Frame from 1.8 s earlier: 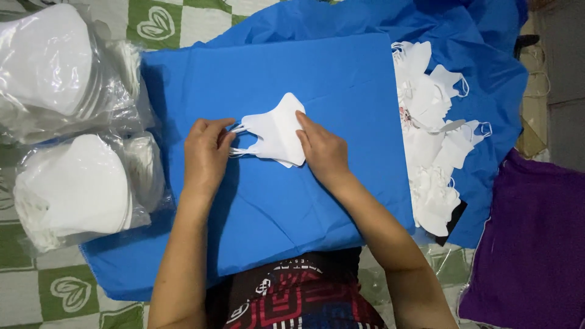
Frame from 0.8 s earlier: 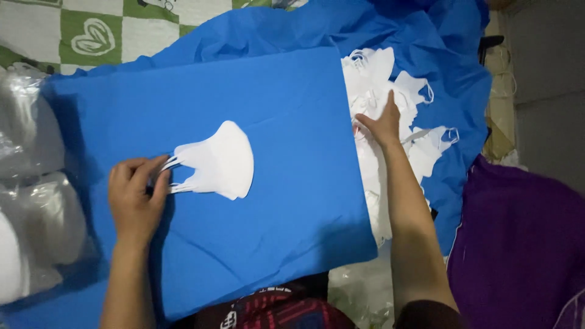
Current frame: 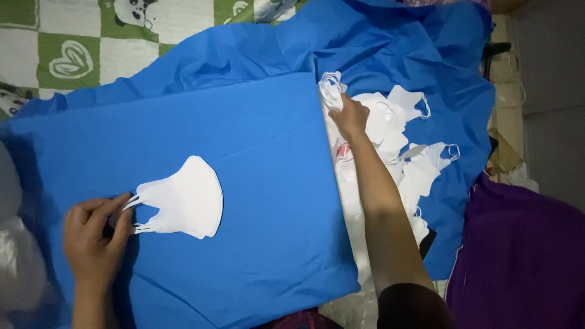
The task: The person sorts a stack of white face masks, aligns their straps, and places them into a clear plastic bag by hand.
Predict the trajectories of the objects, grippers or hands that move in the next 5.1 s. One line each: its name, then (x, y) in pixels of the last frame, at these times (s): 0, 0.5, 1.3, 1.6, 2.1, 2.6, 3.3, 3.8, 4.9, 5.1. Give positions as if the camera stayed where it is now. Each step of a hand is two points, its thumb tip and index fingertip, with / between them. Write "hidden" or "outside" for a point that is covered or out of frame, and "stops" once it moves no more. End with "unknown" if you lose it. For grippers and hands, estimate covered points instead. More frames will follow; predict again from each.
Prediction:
bunch of white face masks: (336, 95) (396, 106) (294, 119) (285, 120) (274, 135) stops
white face mask: hidden hidden (201, 202) (201, 202) (184, 206) (201, 241) (151, 221) (139, 229) stops
white face mask: hidden hidden (265, 174) (263, 184) (228, 205) (228, 205) (228, 205) (228, 205) (178, 311) (180, 302)
left hand: (129, 212)/(123, 197) (131, 204)/(125, 190) (131, 218)/(129, 203) (131, 215)/(125, 196) (176, 222)/(170, 206) (183, 248)/(153, 203) (125, 218)/(117, 203) (137, 213)/(122, 199) (101, 292)/(114, 211) (165, 301)/(186, 230)
right hand: (331, 112)/(341, 96) (412, 112)/(419, 98) (309, 115)/(353, 77) (298, 116)/(335, 71) (211, 202)/(204, 160) (241, 227)/(246, 224) (199, 199)/(197, 168) (233, 207)/(232, 188) (224, 293)/(218, 294) (223, 282)/(217, 287)

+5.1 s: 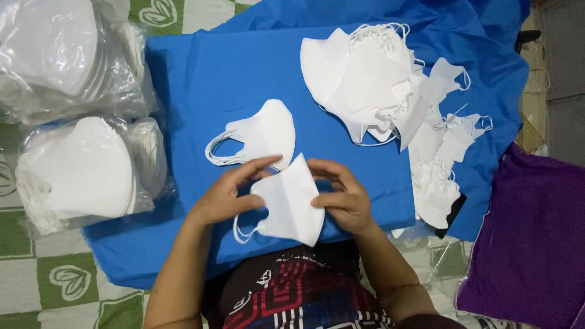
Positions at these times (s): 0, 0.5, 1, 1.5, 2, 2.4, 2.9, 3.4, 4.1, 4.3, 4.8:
white face mask: (291, 201) (271, 172) (264, 142) (266, 143) (268, 143) (268, 143) hidden hidden hidden hidden hidden
white face mask: hidden hidden hidden hidden hidden (395, 93) (281, 137) (272, 138) (263, 136) (267, 134) (267, 134)
left hand: (266, 208)/(276, 158) (241, 166)/(244, 144) (229, 142)/(222, 126) (229, 142)/(232, 131) (238, 145)/(232, 127) (238, 145)/(225, 123) (258, 170)/(250, 128) (245, 156)/(240, 126) (228, 150)/(229, 132) (228, 148)/(229, 132) (240, 147)/(225, 123)
right hand: (313, 200)/(309, 203) (295, 162)/(291, 149) (280, 121)/(275, 100) (281, 127)/(282, 109) (343, 111)/(365, 90) (388, 115)/(396, 96) (313, 151)/(308, 132) (301, 154)/(298, 137) (286, 148)/(284, 129) (298, 146)/(298, 128) (335, 123)/(346, 102)

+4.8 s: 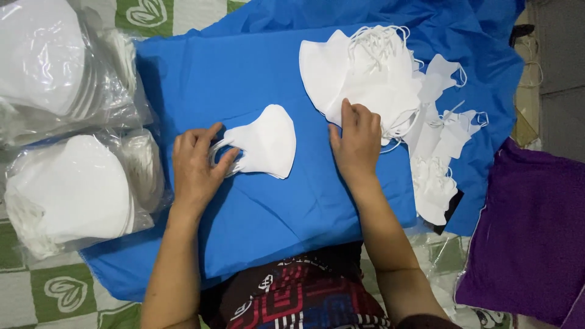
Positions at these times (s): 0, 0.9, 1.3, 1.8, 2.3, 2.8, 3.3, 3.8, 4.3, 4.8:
white face mask: (377, 102) (357, 130) (295, 168) (265, 185) (268, 147) (265, 142) (269, 141) (269, 141) (269, 141) hidden
white face mask: hidden hidden (372, 101) (372, 101) (372, 101) (372, 101) (372, 101) (370, 104) (303, 189) (272, 152)
left hand: (237, 150)/(221, 126) (243, 151)/(221, 121) (226, 209)/(255, 144) (259, 193)/(259, 154) (225, 154)/(220, 141) (223, 152)/(222, 137) (235, 150)/(219, 131) (233, 147)/(219, 130) (257, 220)/(242, 125) (228, 157)/(220, 143)
right hand: (333, 122)/(343, 101) (365, 125)/(368, 120) (321, 158)/(324, 134) (289, 197)/(279, 190) (293, 141)/(289, 121) (288, 140)/(290, 121) (372, 125)/(403, 107) (381, 127)/(394, 128) (335, 177)/(339, 135) (292, 129)/(297, 107)

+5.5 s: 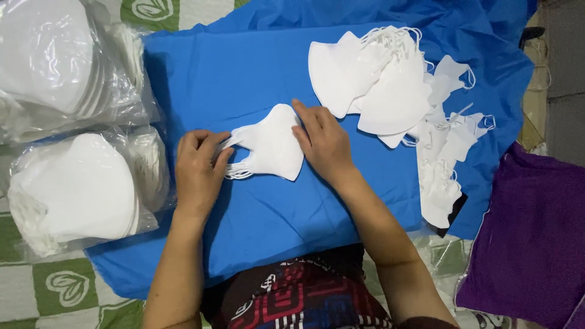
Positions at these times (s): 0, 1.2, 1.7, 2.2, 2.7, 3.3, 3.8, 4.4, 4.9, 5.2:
white face mask: hidden (364, 116) (311, 189) (278, 145) (276, 142) (279, 146) stops
white face mask: hidden hidden (337, 77) (337, 77) (337, 77) (337, 77) (333, 88) (424, 107) (336, 179) (304, 179)
left hand: (230, 149)/(227, 135) (238, 147)/(224, 121) (279, 186)/(277, 165) (233, 145)/(223, 132) (230, 151)/(235, 136) (241, 151)/(228, 129) (242, 152)/(228, 131) (249, 153)/(230, 127) (247, 201)/(246, 127) (265, 181)/(261, 147)
right hand: (295, 126)/(293, 101) (387, 122)/(376, 125) (340, 158)/(338, 169) (306, 157)/(309, 130) (297, 155)/(299, 130) (342, 119)/(348, 99) (353, 119)/(346, 114) (448, 127)/(463, 116) (372, 158)/(396, 123) (325, 149)/(335, 120)

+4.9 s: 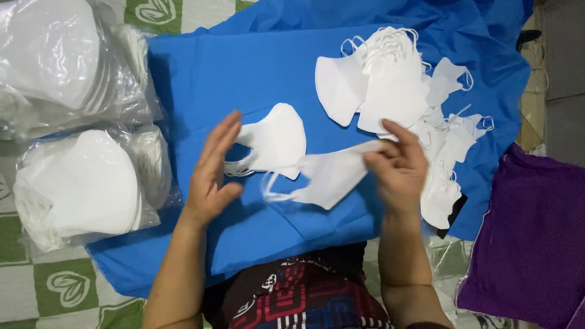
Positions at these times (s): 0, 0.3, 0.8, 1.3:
white face mask: (334, 175) (302, 175) (276, 142) (273, 136)
left hand: (245, 195)/(244, 123) (263, 178)/(260, 144) (232, 146)/(230, 134) (227, 143)/(230, 133)
right hand: (369, 155)/(392, 120) (323, 146)/(332, 118) (292, 116)/(297, 93) (288, 149)/(288, 129)

